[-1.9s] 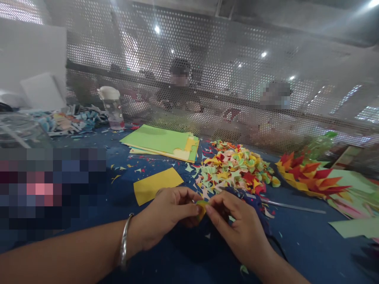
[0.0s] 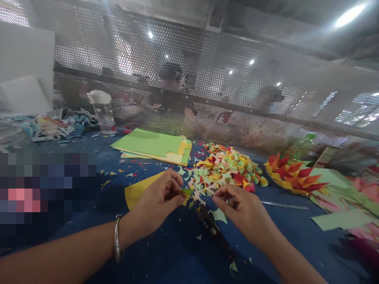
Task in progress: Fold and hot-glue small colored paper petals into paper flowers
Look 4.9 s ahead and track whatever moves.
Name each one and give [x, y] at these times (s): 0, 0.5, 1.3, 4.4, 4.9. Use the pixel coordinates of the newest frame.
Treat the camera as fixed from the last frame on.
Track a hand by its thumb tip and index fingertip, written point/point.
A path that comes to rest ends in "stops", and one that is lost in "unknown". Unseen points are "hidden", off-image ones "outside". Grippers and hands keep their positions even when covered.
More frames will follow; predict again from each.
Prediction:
small green and yellow paper petal: [187, 194] [187, 193] [187, 190] [194, 202] [193, 200]
blue hot glue gun: [241, 202] [241, 201] [264, 203] hidden hidden
left hand: [186, 197]/[181, 187] [185, 197]/[178, 195] [186, 195]/[185, 189] [186, 209]/[186, 208] [187, 207]/[186, 207]
right hand: [215, 199]/[216, 202] [242, 214]/[249, 215] [263, 198]/[270, 211] unknown

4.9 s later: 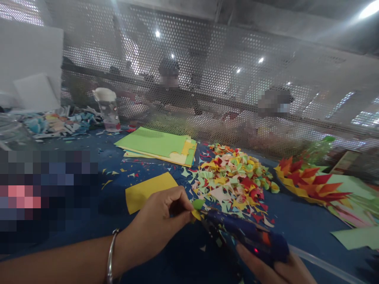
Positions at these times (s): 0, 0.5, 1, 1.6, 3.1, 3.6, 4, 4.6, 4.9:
small green and yellow paper petal: [198, 208] [196, 202] [189, 198] [195, 212] [195, 223] [197, 225] [197, 218] [201, 214] [204, 214]
blue hot glue gun: hidden hidden [244, 214] [230, 215] hidden hidden hidden hidden hidden
left hand: [190, 216]/[190, 216] [191, 206]/[187, 208] [192, 202]/[186, 191] [200, 220]/[192, 211] [198, 224]/[195, 220] [200, 231]/[194, 226] [198, 230]/[195, 227] [202, 219]/[197, 220] [204, 213]/[203, 223]

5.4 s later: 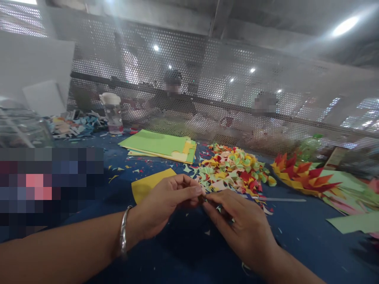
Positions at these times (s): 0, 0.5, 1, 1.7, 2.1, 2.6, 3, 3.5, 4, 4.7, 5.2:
small green and yellow paper petal: [203, 199] [202, 200] [207, 203] [208, 202] [208, 202] [207, 199] [207, 203] [205, 204] [207, 203] [198, 191] [196, 193]
blue hot glue gun: [234, 198] [234, 198] [234, 198] [234, 198] [234, 198] [234, 198] [234, 198] [234, 198] [234, 198] [234, 198] [242, 200]
left hand: [206, 189]/[201, 190] [207, 193]/[203, 193] [210, 203]/[205, 193] [208, 207]/[205, 193] [210, 210]/[204, 201] [209, 204]/[203, 199] [209, 203]/[204, 202] [212, 218]/[205, 199] [208, 205]/[204, 204] [196, 190]/[193, 190] [193, 192]/[193, 190]
right hand: [209, 206]/[203, 200] [210, 207]/[203, 205] [214, 206]/[204, 202] [216, 205]/[209, 204] [216, 203]/[212, 201] [213, 208]/[209, 205] [216, 205]/[211, 208] [215, 207]/[211, 210] [218, 209]/[211, 212] [234, 195]/[233, 193] [247, 211]/[254, 214]

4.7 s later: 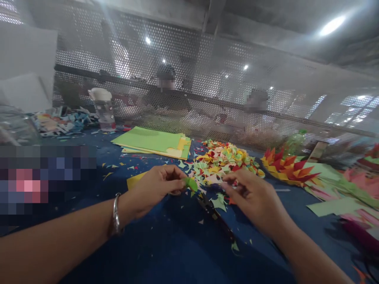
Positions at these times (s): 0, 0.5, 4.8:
small green and yellow paper petal: [191, 185] [190, 186] [193, 193]
blue hot glue gun: [228, 191] [233, 191] [240, 185]
left hand: [190, 184]/[187, 184] [188, 185]/[187, 184] [190, 192]/[190, 192]
right hand: [225, 187]/[224, 186] [237, 201]/[243, 203] [234, 192]/[245, 216]

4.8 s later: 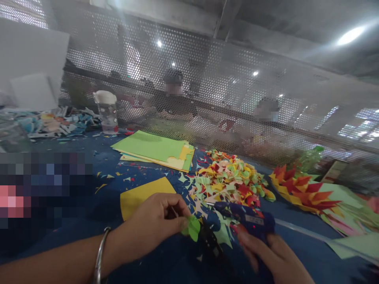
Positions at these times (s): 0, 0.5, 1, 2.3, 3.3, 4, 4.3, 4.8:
small green and yellow paper petal: [192, 228] [198, 219] [198, 213] [196, 218] [178, 233] stops
dark-handled scissors: [212, 248] [212, 248] [212, 248] hidden [208, 248] [212, 276] [212, 276] [216, 281]
left hand: [189, 224]/[189, 223] [191, 219]/[190, 215] [192, 216]/[182, 218] [201, 231]/[191, 231] [188, 212]/[171, 223] [177, 204]/[188, 196] [184, 241]/[179, 240] outside
right hand: [241, 226]/[254, 261] [246, 223]/[247, 241] [220, 238]/[223, 247] [202, 234]/[201, 242] [212, 249]/[213, 255] [246, 239]/[256, 251] [263, 249]/[267, 251] [228, 279]/[230, 276]

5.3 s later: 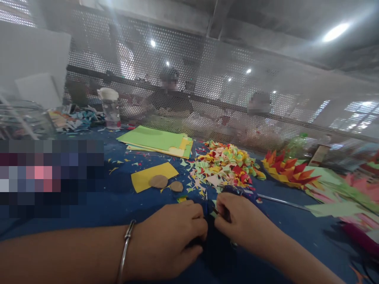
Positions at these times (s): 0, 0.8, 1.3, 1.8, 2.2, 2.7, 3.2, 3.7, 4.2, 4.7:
dark-handled scissors: [216, 213] [222, 197] [213, 199] [224, 183] [219, 198] [217, 205] [221, 202] [221, 202] [220, 201] [224, 186]
yellow paper rectangle: [154, 177] [154, 177] [154, 177] [154, 177] [154, 177] [154, 177] [154, 177] [155, 176] [154, 178] [167, 195]
larger brown cardboard disc: [158, 181] [158, 181] [158, 181] [158, 181] [158, 181] [160, 181] [162, 194] [155, 199] [155, 199] hidden
left hand: [198, 251]/[202, 247] [216, 266]/[225, 260] [220, 257]/[217, 253] [222, 256]/[219, 254] [229, 259]/[220, 255] [168, 168]/[168, 168] [169, 197]/[173, 184] [162, 168]/[163, 159] [165, 168]/[157, 167] [182, 175]/[179, 171]
right hand: [223, 217]/[224, 219] [216, 202]/[219, 198] [215, 215]/[213, 210] [224, 188]/[226, 182] [217, 210]/[213, 200] [222, 220]/[211, 209] [223, 213]/[215, 206] [220, 212]/[216, 206] [217, 208]/[214, 202] [216, 193]/[216, 194]

